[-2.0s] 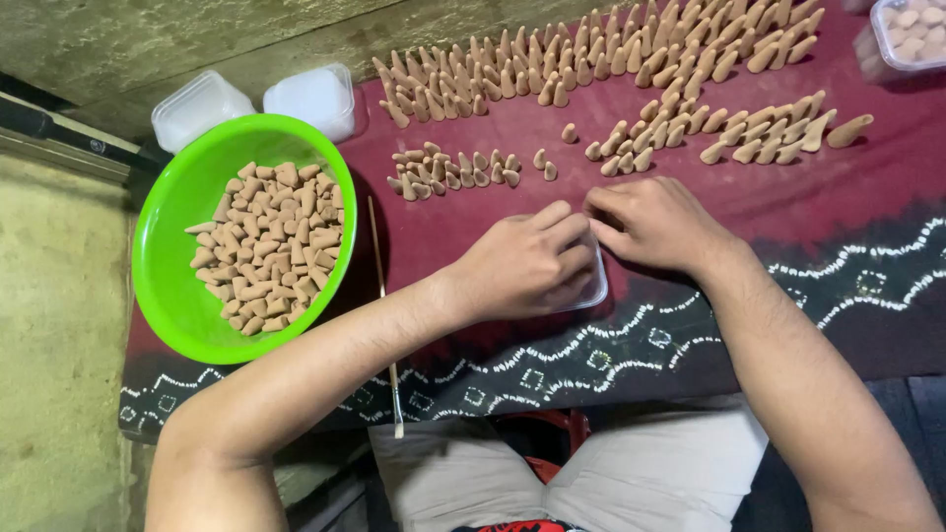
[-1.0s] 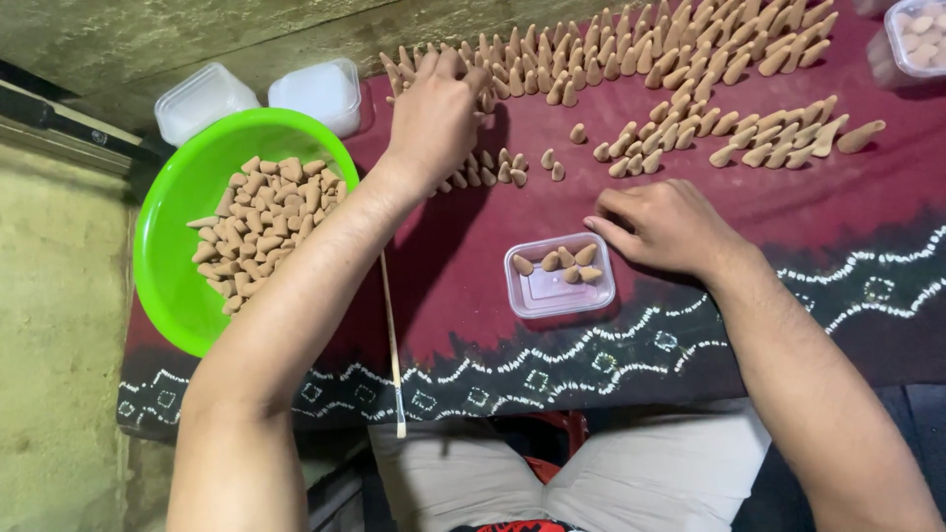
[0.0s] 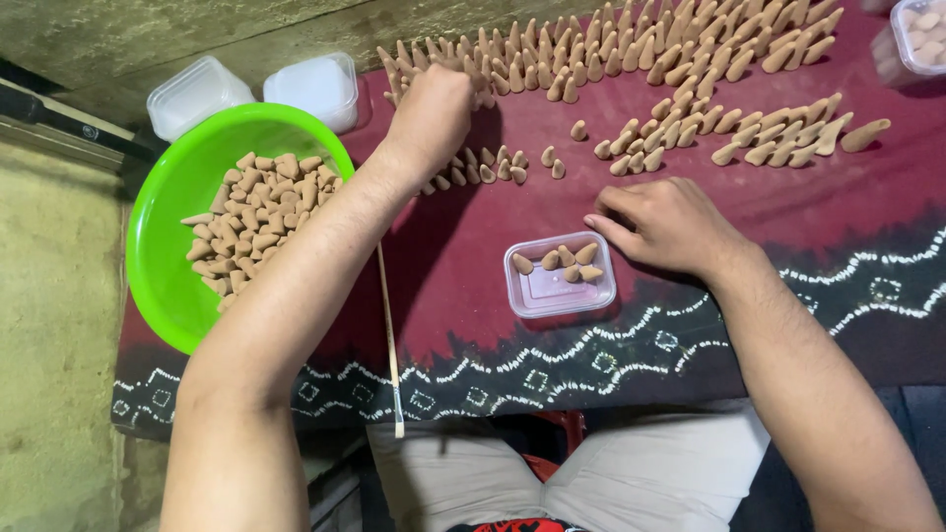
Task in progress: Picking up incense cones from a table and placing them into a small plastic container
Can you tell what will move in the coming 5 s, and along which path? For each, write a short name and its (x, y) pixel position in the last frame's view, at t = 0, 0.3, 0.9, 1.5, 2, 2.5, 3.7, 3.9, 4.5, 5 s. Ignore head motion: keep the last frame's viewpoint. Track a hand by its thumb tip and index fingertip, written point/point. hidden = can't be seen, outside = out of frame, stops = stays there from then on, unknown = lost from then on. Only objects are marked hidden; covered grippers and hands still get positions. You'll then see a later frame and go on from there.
tan incense cone: (486, 98) (502, 99) (529, 194) (552, 276) stops
tan incense cone: (571, 90) (571, 90) (571, 90) (571, 90) (571, 90) (572, 91) hidden hidden (588, 290) (588, 290)
tan incense cone: (556, 89) (556, 89) (556, 89) (556, 89) (557, 88) (559, 88) hidden hidden (570, 289) (573, 293)
left hand: (457, 99)/(487, 90) (479, 101)/(499, 102) (540, 279)/(551, 269) (540, 278)/(541, 266) (528, 102)/(560, 92) (554, 91)/(573, 77) (572, 288)/(576, 286) (572, 285)/(575, 282) (581, 278)/(575, 269) (560, 95)/(559, 89)

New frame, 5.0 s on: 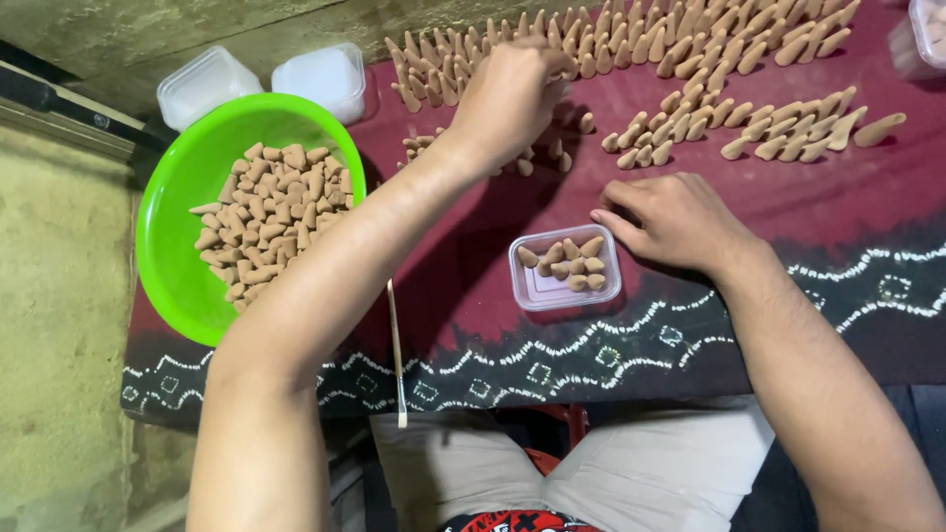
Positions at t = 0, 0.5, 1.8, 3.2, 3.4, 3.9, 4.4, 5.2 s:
tan incense cone: hidden (587, 68) (559, 286) stops
tan incense cone: hidden (576, 68) (545, 289) stops
tan incense cone: hidden hidden hidden hidden (601, 62) (623, 57) (623, 54) (581, 181)
left hand: (568, 86)/(568, 79) (542, 63)/(561, 64) (543, 285)/(546, 287) (546, 210)/(545, 204) (586, 115)/(587, 110) (581, 53)/(610, 55) (578, 53)/(608, 65) (520, 278)/(526, 277)

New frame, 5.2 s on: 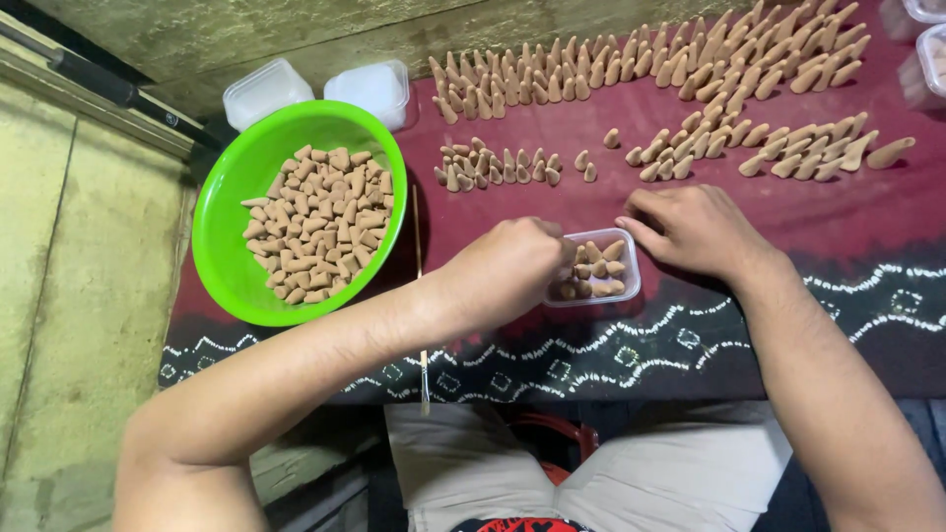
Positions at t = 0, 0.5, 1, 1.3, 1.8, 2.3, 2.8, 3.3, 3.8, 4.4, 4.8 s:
small clear plastic container: (590, 267) (590, 267) (590, 267) (590, 267) (590, 267) (590, 267) (574, 316) (542, 333) stops
tan incense cone: (609, 188) (581, 264) (579, 267) (571, 269) (556, 273) (556, 273) hidden hidden hidden hidden hidden
tan incense cone: hidden hidden hidden hidden (542, 264) (565, 346) (517, 312) (536, 316) (582, 315) (581, 338) (582, 345)
left hand: (548, 274)/(554, 273) (563, 277)/(563, 273) (557, 274)/(571, 269) (540, 275)/(568, 264) (533, 273)/(542, 267) (540, 353)/(547, 344) (494, 323)/(495, 309) (515, 323)/(510, 314) (527, 355)/(511, 328) (554, 385)/(529, 335) (543, 380)/(524, 342)
right hand: (629, 230)/(640, 221) (629, 230)/(642, 222) (628, 229)/(645, 223) (628, 229)/(647, 222) (628, 228)/(645, 221) (637, 210)/(632, 195) (602, 306)/(597, 293) (574, 328)/(578, 300) (571, 314)/(591, 309) (577, 338)/(586, 340) (578, 346)/(590, 348)

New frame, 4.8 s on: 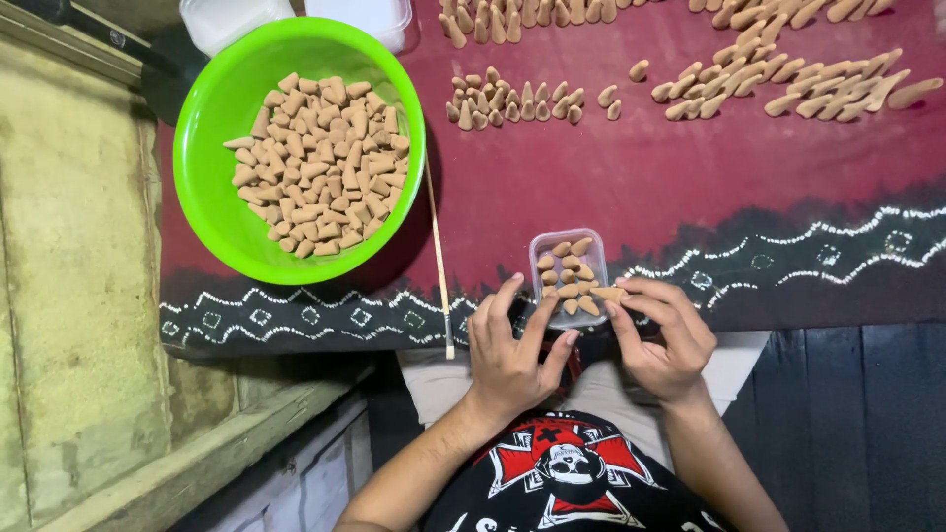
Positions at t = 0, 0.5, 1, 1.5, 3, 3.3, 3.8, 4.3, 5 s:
tan incense cone: (608, 294) (607, 295) (606, 285) (598, 254) (577, 247) stops
tan incense cone: hidden hidden hidden hidden hidden hidden (725, 23) (740, 16) (684, 46)
tan incense cone: hidden hidden hidden hidden hidden hidden hidden (744, 28) (681, 66)
left hand: (575, 331)/(554, 294) (578, 326)/(570, 291) (579, 326)/(576, 292) (572, 336)/(553, 289) (549, 328)/(514, 274) (531, 307)/(508, 262) (516, 301)/(496, 262) (516, 303)/(497, 264) (511, 296)/(503, 267)
right hand: (608, 297)/(620, 300) (607, 299)/(620, 302) (607, 290)/(612, 293) (599, 261)/(598, 263) (616, 237)/(610, 226) (743, 79)/(752, 42) (745, 28)/(722, 11) (740, 16)/outside (708, 48)/(718, 27)

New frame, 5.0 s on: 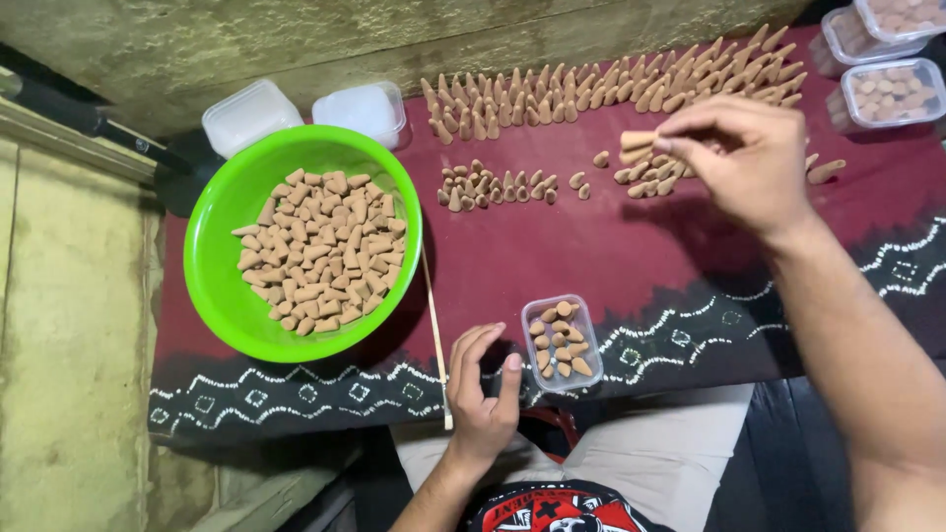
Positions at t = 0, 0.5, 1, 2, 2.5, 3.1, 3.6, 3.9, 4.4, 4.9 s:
tan incense cone: (637, 140) (549, 310) (540, 323) (546, 322) (541, 322) (559, 314) (561, 316) (559, 314) (561, 313) (535, 328)
tan incense cone: (637, 155) (558, 322) (583, 307) (575, 319) (553, 319) (564, 299) (566, 301) (564, 299) (574, 307) hidden
left hand: (510, 357)/(500, 331) (535, 324)/(528, 303) (532, 325)/(532, 320) (537, 325)/(537, 318) (540, 328)/(536, 322) outside outside (385, 359)/(90, 490) (491, 349)/(456, 300) (517, 339)/(507, 304)
right hand: (657, 141)/(662, 126) (560, 326)/(565, 318) (585, 321)/(583, 302) (585, 332)/(579, 324) (547, 334)/(542, 315) (563, 318)/(562, 307) (567, 321)/(566, 309) (562, 319)/(565, 308) (569, 324)/(573, 317) (545, 344)/(539, 340)

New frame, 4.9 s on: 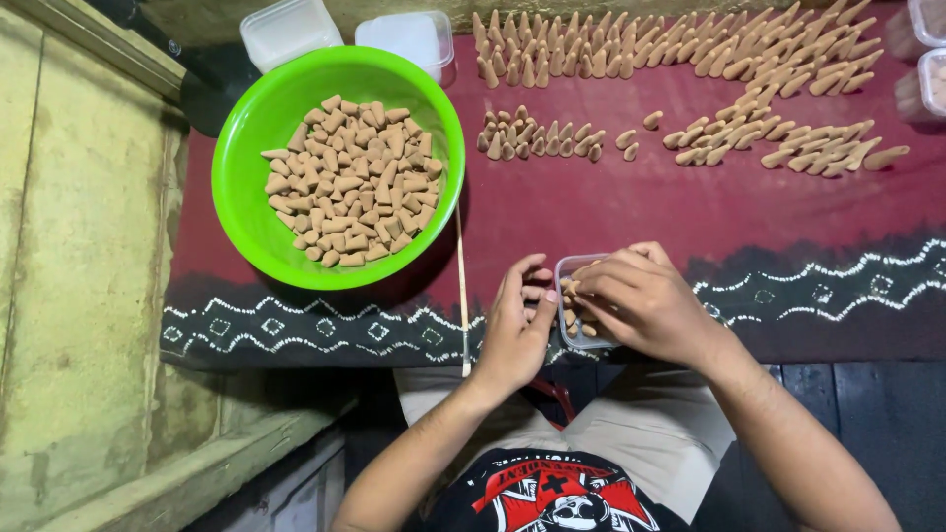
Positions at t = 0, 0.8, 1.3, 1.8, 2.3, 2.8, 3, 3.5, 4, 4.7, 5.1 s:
tan incense cone: (568, 284) (564, 275) (568, 268) (572, 268) (580, 267) stops
tan incense cone: hidden hidden hidden hidden hidden (708, 63) (705, 65) (698, 65) (580, 260) (568, 288) (566, 294)
tan incense cone: hidden hidden hidden hidden hidden hidden (714, 72) (707, 75) (584, 277) (627, 278) (612, 296)
left hand: (548, 292)/(540, 257) (550, 292)/(544, 264) (552, 289)/(554, 271) (553, 289)/(553, 270) (550, 290)/(554, 274) (552, 290)/(553, 271) (551, 289)/(552, 270) (550, 289)/(550, 270) (568, 289)/(549, 239) (563, 294)/(561, 274) (559, 295)/(557, 284)
right hand: (580, 298)/(575, 292) (578, 286)/(571, 279) (578, 279)/(574, 272) (584, 276)/(578, 269) (635, 231)/(633, 223) (718, 78)/(724, 41) (703, 75)/(710, 41) (698, 75)/(714, 60) (598, 266)/(601, 254) (627, 285)/(624, 271) (628, 303)/(628, 298)

